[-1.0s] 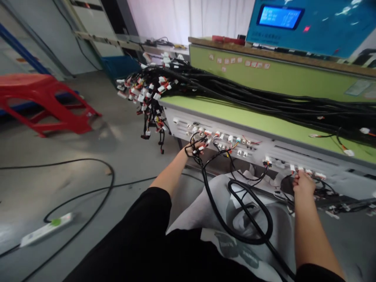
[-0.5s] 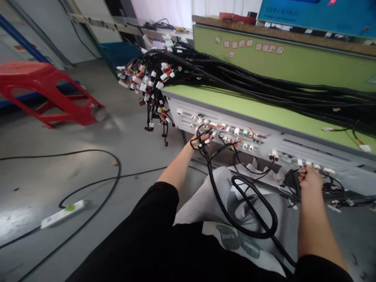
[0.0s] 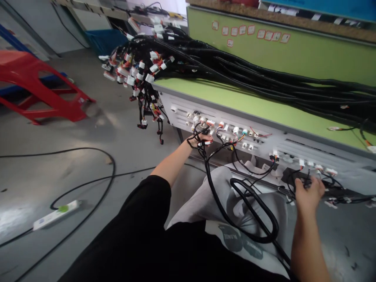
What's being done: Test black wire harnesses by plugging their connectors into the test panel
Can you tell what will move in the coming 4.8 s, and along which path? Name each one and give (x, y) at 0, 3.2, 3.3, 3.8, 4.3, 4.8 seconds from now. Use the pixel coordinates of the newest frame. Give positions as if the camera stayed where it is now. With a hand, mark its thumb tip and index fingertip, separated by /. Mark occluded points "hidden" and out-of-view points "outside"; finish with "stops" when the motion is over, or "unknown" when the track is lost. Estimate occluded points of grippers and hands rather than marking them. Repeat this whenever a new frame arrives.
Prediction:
left hand: (211, 138)/(211, 140) (201, 125)/(200, 128) (201, 124)/(199, 126) (220, 131)/(214, 132) (239, 138)/(234, 145) (241, 139)/(234, 144)
right hand: (297, 180)/(308, 177) (251, 196)/(250, 200) stops

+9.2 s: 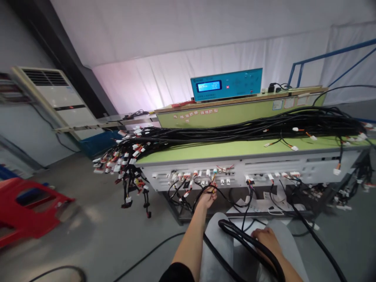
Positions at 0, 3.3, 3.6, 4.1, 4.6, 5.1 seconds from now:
black wire harness with white connectors: (250, 239) (250, 247) (254, 247) outside outside outside
left hand: (216, 186)/(216, 186) (215, 181)/(215, 186) (216, 198)/(218, 205) (177, 181)/(175, 186) unknown
right hand: (255, 237)/(252, 242) (254, 190)/(250, 198) (249, 186)/(246, 192) (256, 213)/(252, 222) (258, 220)/(254, 224) (259, 219)/(255, 223)

